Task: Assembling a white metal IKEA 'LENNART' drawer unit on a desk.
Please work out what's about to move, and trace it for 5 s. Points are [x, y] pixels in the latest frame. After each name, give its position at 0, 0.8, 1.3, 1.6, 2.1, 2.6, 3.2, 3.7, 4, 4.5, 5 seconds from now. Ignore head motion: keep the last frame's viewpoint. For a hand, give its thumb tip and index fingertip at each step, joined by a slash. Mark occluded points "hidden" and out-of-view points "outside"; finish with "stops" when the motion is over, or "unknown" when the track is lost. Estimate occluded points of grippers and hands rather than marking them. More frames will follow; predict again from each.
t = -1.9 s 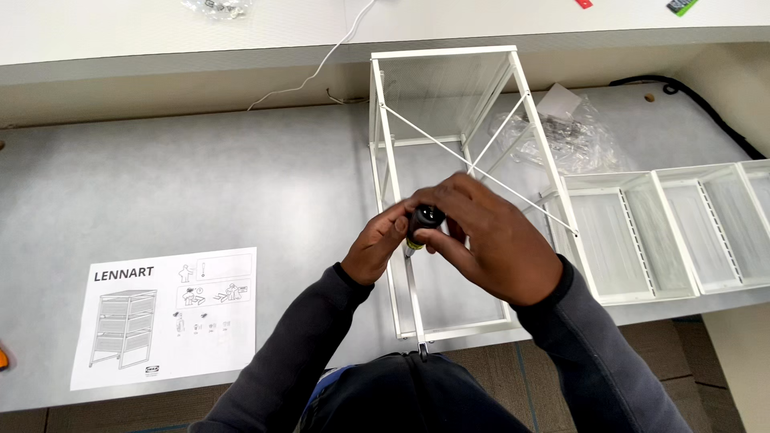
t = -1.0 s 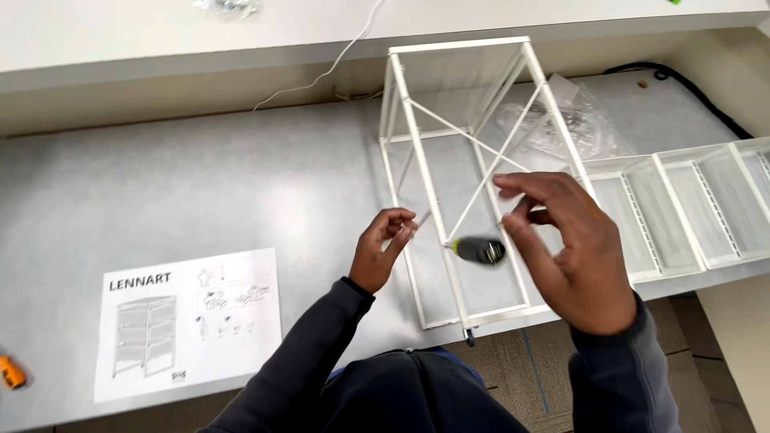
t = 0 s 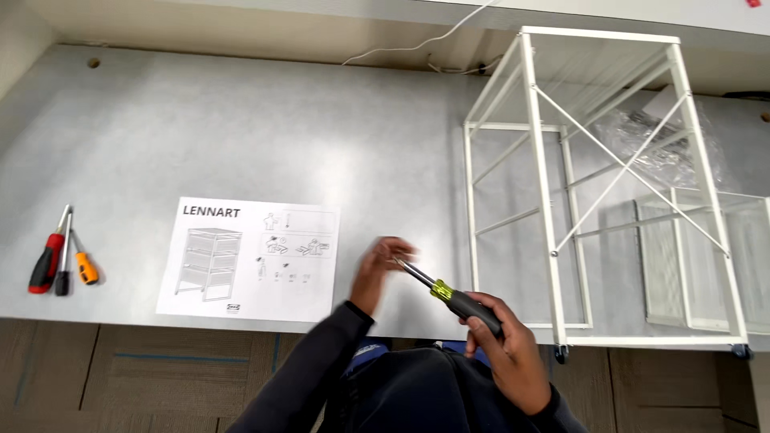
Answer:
black and yellow-green screwdriver: [451, 298] [528, 326] [708, 275] outside outside outside outside outside outside outside outside
left hand: [388, 245]/[406, 245] [296, 259]/[285, 241] [451, 187]/[449, 188] [614, 121]/[613, 120] [766, 112]/[753, 110] [760, 114]/[758, 105] [706, 134]/[732, 124] [713, 114]/[717, 110] [677, 99]/[683, 98] stops
right hand: [473, 320]/[464, 297] [565, 357]/[544, 328] outside/[731, 279] outside outside outside outside outside outside outside outside

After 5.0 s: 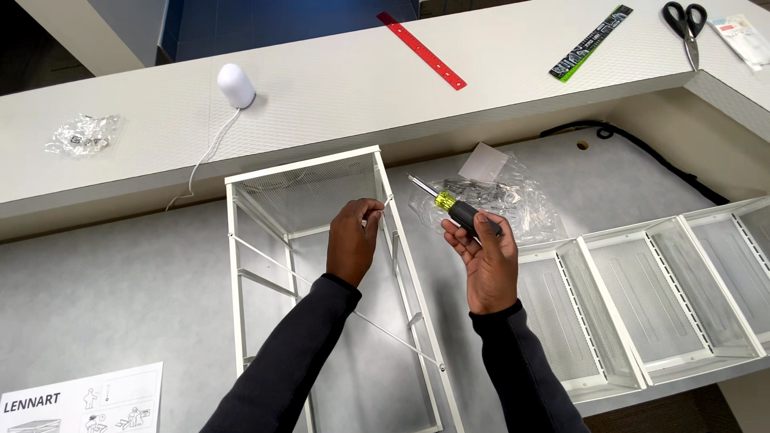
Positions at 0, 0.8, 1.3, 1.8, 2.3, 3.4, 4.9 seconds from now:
black and yellow-green screwdriver: [451, 204] [429, 174] [433, 154] [430, 152] [420, 153] [421, 151] [394, 160]
left hand: [376, 212]/[380, 209] [385, 191]/[389, 180] [386, 182]/[390, 171] [388, 182]/[391, 172] [387, 187]/[391, 176] [393, 186]/[395, 171] [391, 202]/[391, 193]
right hand: [479, 216]/[476, 215] [441, 159]/[445, 159] [443, 132]/[447, 141] [437, 130]/[443, 136] [419, 143]/[427, 130] [412, 130]/[443, 137] [373, 154]/[395, 139]

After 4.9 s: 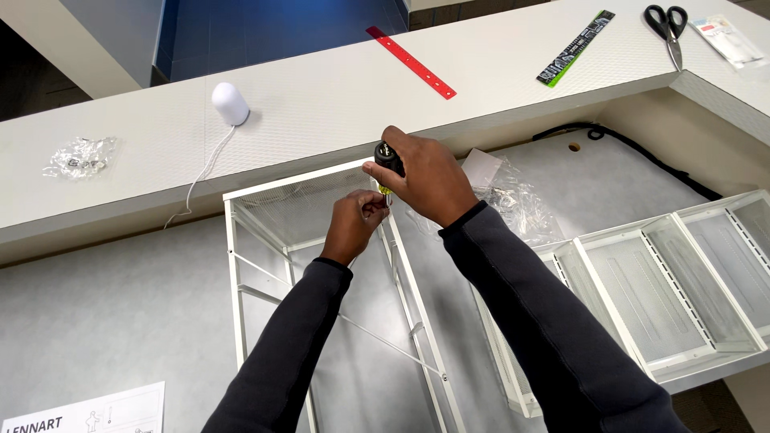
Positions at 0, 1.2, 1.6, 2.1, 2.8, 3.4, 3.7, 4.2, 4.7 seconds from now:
black and yellow-green screwdriver: [386, 172] [397, 165] [400, 155] [395, 166] [384, 173] [374, 181] [386, 176] [367, 171] [388, 184]
left hand: [386, 212]/[386, 203] [382, 208]/[390, 201] [388, 202]/[391, 206] [387, 216]/[389, 200] [378, 221]/[378, 206] [373, 227]/[375, 207] [372, 229]/[375, 206] [372, 229]/[376, 208] [378, 233]/[382, 212]
right hand: [366, 167]/[387, 152] [379, 150]/[399, 136] [387, 127]/[406, 126] [375, 152]/[386, 131] [373, 159]/[380, 147] [369, 180]/[363, 157] [372, 162]/[398, 147] [366, 184]/[368, 152] [379, 177]/[389, 159]

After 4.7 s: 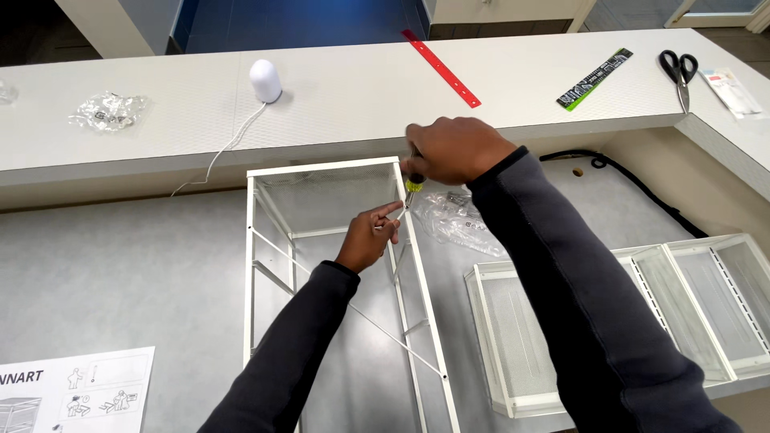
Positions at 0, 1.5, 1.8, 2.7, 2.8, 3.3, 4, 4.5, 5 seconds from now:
black and yellow-green screwdriver: [416, 176] [427, 178] [422, 177] [429, 178] [431, 184] [426, 176] [428, 183] [430, 185] [421, 186]
right hand: [410, 167]/[420, 152] [422, 157]/[454, 153] [421, 162]/[438, 143] [428, 174]/[445, 147] [435, 176]/[459, 150] [427, 181]/[441, 143] [424, 183]/[446, 150] [428, 174]/[457, 155] [408, 174]/[435, 153]

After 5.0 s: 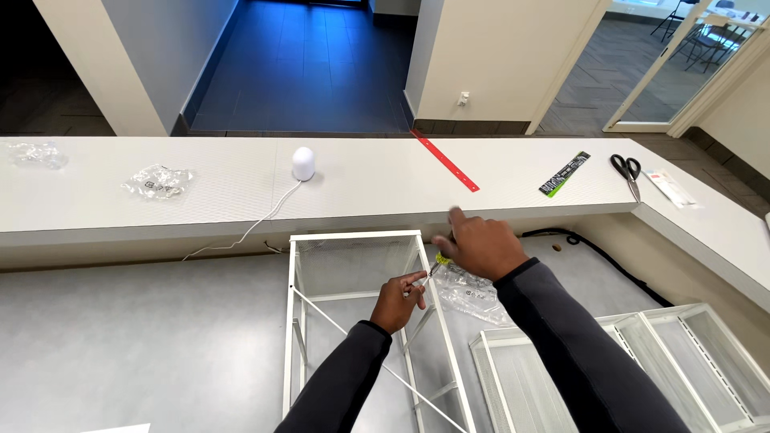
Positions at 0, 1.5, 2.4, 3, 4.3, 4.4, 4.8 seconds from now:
black and yellow-green screwdriver: [446, 253] [447, 248] [449, 256] [446, 298] outside outside outside
left hand: [420, 289]/[424, 274] [422, 289]/[428, 279] [393, 306]/[392, 290] [254, 394]/[263, 369] outside outside outside
right hand: [438, 242]/[457, 226] [446, 239]/[468, 231] [448, 262]/[462, 248] [480, 307]/[480, 296] outside outside outside

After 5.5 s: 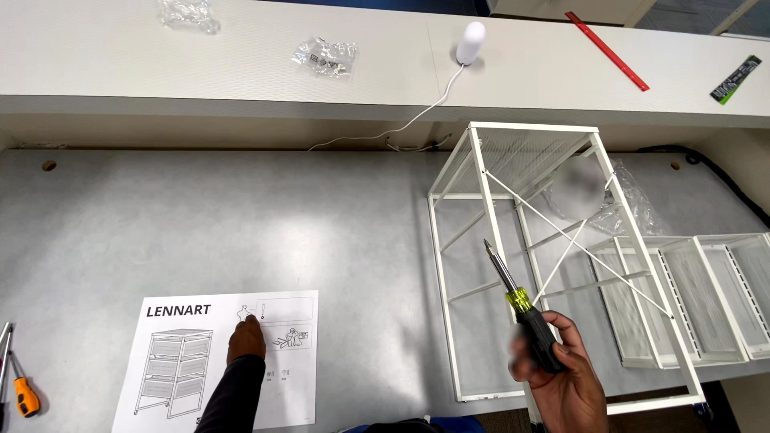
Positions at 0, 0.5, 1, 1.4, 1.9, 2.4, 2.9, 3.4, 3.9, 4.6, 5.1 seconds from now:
black and yellow-green screwdriver: [523, 309] [518, 314] [554, 207] [551, 157] [541, 153] [534, 139] [531, 136] [525, 134] [524, 130] [520, 130] [515, 113]
small metal screw: hidden hidden hidden [483, 168] [481, 167] [480, 168] [479, 169] [481, 171] [481, 171] [480, 171] [497, 162]
left hand: [250, 331]/[255, 325] [295, 312]/[299, 311] [454, 202]/[450, 198] [478, 169]/[478, 165] [481, 170]/[480, 165] [479, 169]/[480, 167] [479, 171]/[480, 169] [478, 171]/[480, 168] [479, 170]/[481, 167] [473, 165]/[480, 167] [520, 130]/[511, 114]
right hand: [556, 346]/[541, 321] [558, 336]/[543, 315] [591, 211]/[587, 198] [566, 151]/[569, 142] [551, 148]/[553, 143] [535, 129]/[545, 127] [531, 127]/[537, 124] [522, 125]/[531, 122] [521, 117]/[534, 114] [522, 127]/[521, 106] [504, 105]/[526, 102]

